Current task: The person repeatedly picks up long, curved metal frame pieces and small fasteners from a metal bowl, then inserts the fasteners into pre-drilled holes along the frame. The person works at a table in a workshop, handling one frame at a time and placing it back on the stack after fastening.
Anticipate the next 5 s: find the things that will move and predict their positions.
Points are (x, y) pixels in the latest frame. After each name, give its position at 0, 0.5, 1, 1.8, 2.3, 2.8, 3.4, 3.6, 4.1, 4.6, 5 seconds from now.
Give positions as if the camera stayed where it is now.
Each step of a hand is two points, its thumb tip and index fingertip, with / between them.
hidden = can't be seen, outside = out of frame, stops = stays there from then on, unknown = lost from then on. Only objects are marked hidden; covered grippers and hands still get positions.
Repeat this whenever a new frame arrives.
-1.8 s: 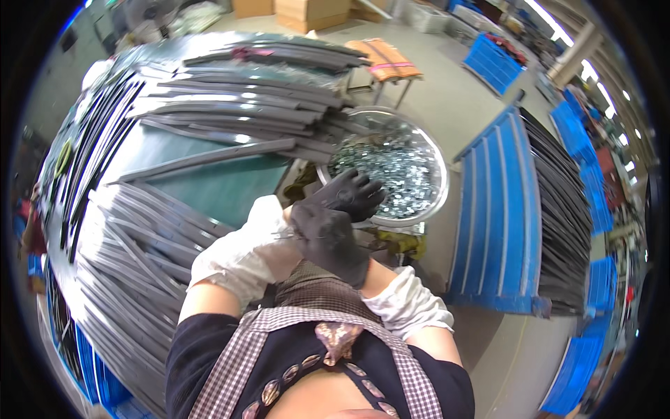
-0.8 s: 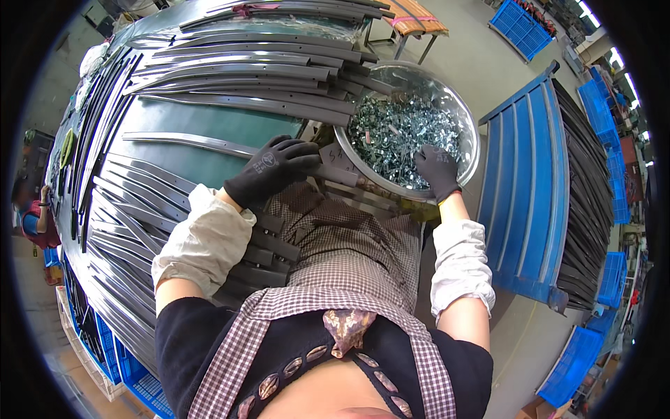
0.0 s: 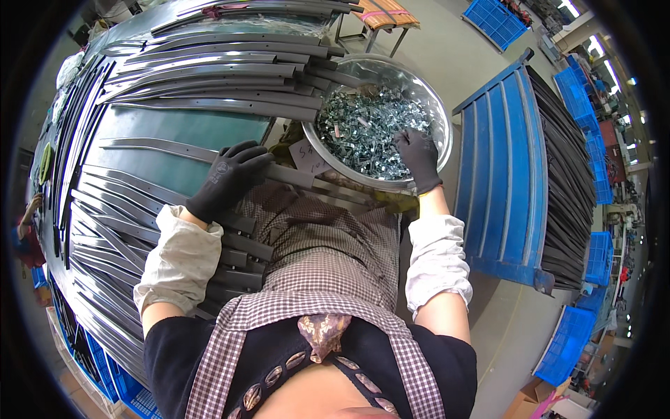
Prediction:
curved dark metal frame piece: (209, 156) (207, 157) (207, 157) (208, 165) (209, 166) (186, 192) hidden hidden hidden hidden hidden
curved dark metal frame piece: (213, 105) (213, 105) (213, 105) (213, 105) (213, 105) (213, 105) (206, 107) (205, 121) (213, 145) (219, 154) (219, 154)
small shiny metal fastener: (403, 134) (310, 208) (305, 222) (323, 193) (316, 193) hidden hidden hidden hidden hidden hidden
small shiny metal fastener: hidden hidden hidden hidden hidden hidden hidden hidden hidden (342, 178) (317, 219)
left hand: (262, 176)/(270, 156) (287, 227)/(299, 206) (290, 223)/(305, 204) (278, 195)/(291, 172) (277, 195)/(290, 173) (271, 226)/(283, 202) (252, 122)/(258, 101) (254, 140)/(262, 125) (264, 164)/(274, 150) (289, 199)/(296, 185) (300, 221)/(311, 208)
right hand: (395, 134)/(400, 139) (306, 228)/(301, 216) (308, 232)/(307, 212) (334, 196)/(341, 195) (318, 205)/(321, 200) (380, 172)/(376, 163) (371, 157)/(384, 151) (370, 153)/(378, 147) (390, 142)/(395, 140) (352, 190)/(348, 186) (317, 230)/(310, 207)

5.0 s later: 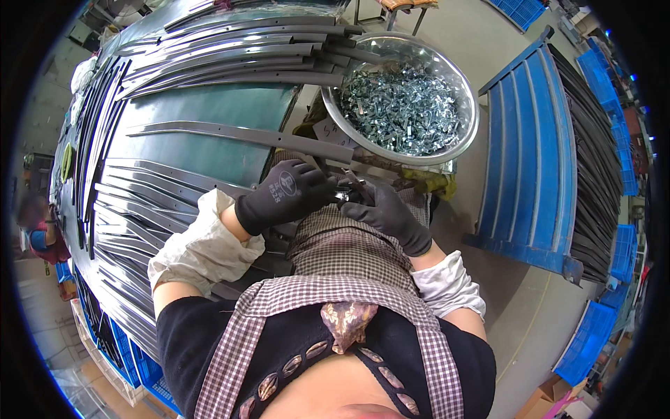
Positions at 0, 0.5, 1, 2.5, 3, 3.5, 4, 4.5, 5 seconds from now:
curved dark metal frame piece: (241, 134) (241, 134) (241, 134) (233, 147) (212, 165) stops
curved dark metal frame piece: (232, 76) (232, 76) (232, 76) (232, 76) (232, 76) (232, 76) (226, 118) (232, 129) (232, 129)
small shiny metal fastener: (342, 195) (348, 190) (351, 184) (352, 179) hidden hidden hidden hidden hidden
small shiny metal fastener: hidden hidden hidden hidden hidden (424, 118) (434, 110) (337, 189) (350, 195)
left hand: (325, 197)/(335, 184) (328, 196)/(341, 186) (329, 192)/(339, 176) (307, 178)/(316, 159) (246, 174)/(248, 159) (252, 70)/(250, 47) (272, 141)/(278, 124) (330, 208)/(334, 186) (329, 209)/(338, 195)
right hand: (342, 205)/(335, 182) (353, 204)/(346, 186) (350, 200)/(350, 173) (355, 188)/(360, 185) (413, 135)/(426, 120) (423, 127)/(426, 116) (423, 114)/(424, 117) (343, 218)/(339, 205) (340, 215)/(334, 219)

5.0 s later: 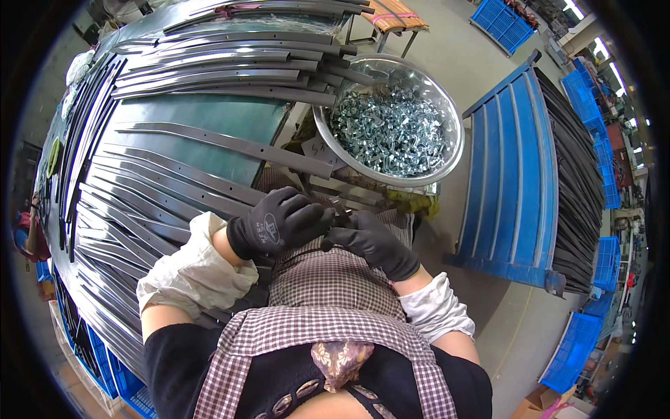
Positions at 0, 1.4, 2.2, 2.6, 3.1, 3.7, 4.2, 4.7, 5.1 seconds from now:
curved dark metal frame piece: (222, 140) (231, 149) (226, 150) (231, 155) (229, 154) (189, 206) (142, 244) hidden hidden
curved dark metal frame piece: (225, 89) (225, 89) (225, 89) (225, 89) (225, 89) (225, 89) (218, 92) (209, 129) (223, 151)
small shiny metal fastener: (337, 214) (351, 193) (333, 188) (345, 191) (339, 190) hidden hidden hidden hidden
left hand: (316, 227)/(326, 213) (292, 177)/(305, 157) (291, 181)/(305, 166) (295, 184)/(304, 165) (293, 181)/(304, 166) (275, 235)/(292, 216) (257, 93)/(258, 63) (265, 137)/(266, 122) (291, 174)/(297, 159)
right hand: (327, 233)/(321, 237) (355, 204)/(363, 183) (340, 195)/(336, 179) (359, 204)/(360, 198) (343, 204)/(344, 194) (381, 154)/(386, 148) (382, 134)/(385, 129) (375, 131)/(379, 130) (398, 137)/(402, 139)

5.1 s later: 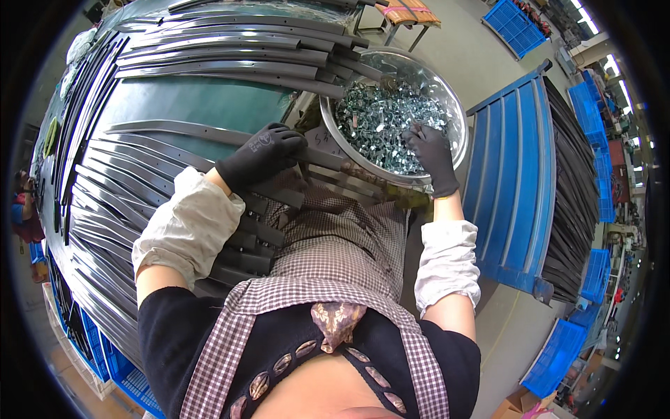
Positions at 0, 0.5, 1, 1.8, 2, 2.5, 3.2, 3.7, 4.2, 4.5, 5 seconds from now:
curved dark metal frame piece: (225, 136) (226, 132) (226, 132) (226, 132) (226, 132) (226, 132) (230, 134) (230, 136) (222, 142) (191, 166) hidden
small shiny metal fastener: (414, 129) (328, 203) (340, 197) (333, 206) (343, 212) (346, 203) (350, 178) (345, 186) hidden hidden hidden
left hand: (294, 163)/(300, 149) (318, 219)/(330, 197) (312, 223)/(326, 212) (314, 224)/(321, 218) (319, 221)/(328, 212) (323, 203)/(337, 186) (295, 170)/(312, 155) (296, 173)/(309, 152) (294, 175)/(314, 157) (296, 219)/(316, 193) (255, 94)/(256, 69)
right hand: (403, 134)/(407, 136) (329, 215)/(324, 215) (318, 223)/(330, 191) (325, 227)/(333, 202) (330, 227)/(332, 203) (346, 218)/(351, 194) (340, 181)/(343, 173) (356, 194)/(355, 187) (355, 195)/(359, 189) (398, 158)/(409, 140) (385, 151)/(392, 133)

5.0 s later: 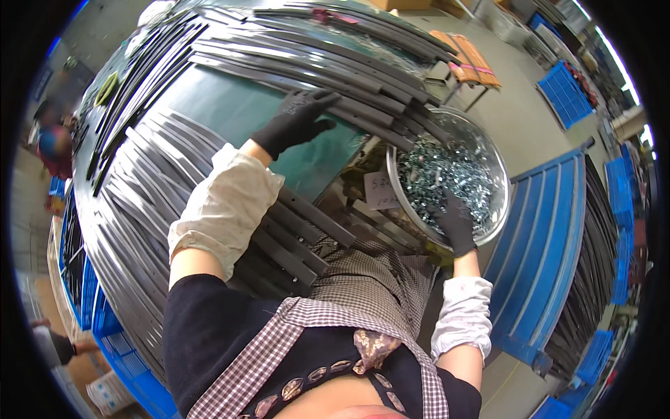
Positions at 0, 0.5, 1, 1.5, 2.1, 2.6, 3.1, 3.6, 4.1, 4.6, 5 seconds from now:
curved dark metal frame piece: (304, 94) (285, 110) (301, 147) (299, 161) (298, 151) (290, 140) (369, 34) (372, 38) (369, 36) (366, 34) hidden
small shiny metal fastener: hidden hidden hidden (442, 230) (422, 251) (427, 251) (430, 254) hidden hidden hidden (422, 227)
left hand: (332, 126)/(338, 101) (326, 135)/(337, 124) (349, 191)/(362, 178) (353, 207)/(374, 196) (354, 192)/(375, 185) (348, 171)/(390, 173) (414, 56)/(437, 59) (410, 42)/(425, 39) (409, 45)/(417, 39) (410, 50)/(408, 37) (342, 117)/(354, 90)
right hand: (432, 208)/(442, 193) (430, 208)/(436, 198) (440, 205)/(442, 201) (433, 233)/(433, 225) (428, 247)/(427, 243) (421, 253)/(420, 247) (421, 257)/(421, 249) (411, 254)/(410, 247) (407, 239)/(405, 234) (422, 243)/(421, 238) (409, 232)/(408, 221)

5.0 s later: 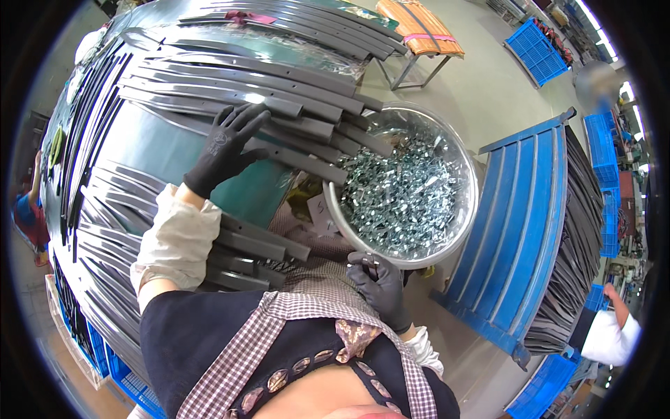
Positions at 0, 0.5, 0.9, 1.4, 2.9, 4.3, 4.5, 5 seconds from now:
curved dark metal frame piece: (236, 138) (223, 138) (213, 162) (215, 187) (226, 243) (222, 232) (224, 232) (227, 237)
small shiny metal fastener: (366, 262) (367, 297) (356, 322) (354, 325) (343, 300) (337, 265) (338, 254) (344, 261)
left hand: (263, 150)/(269, 117) (267, 159)/(277, 139) (256, 182)/(268, 167) (267, 195)/(272, 186) (330, 312)/(337, 305) (295, 254)/(308, 230) stops
right hand: (352, 272)/(351, 256) (353, 304)/(351, 290) (360, 324)/(358, 311) (358, 327)/(357, 314) (328, 304)/(350, 274) (337, 273)/(346, 251) (333, 261)/(336, 243) (352, 275)/(352, 263)

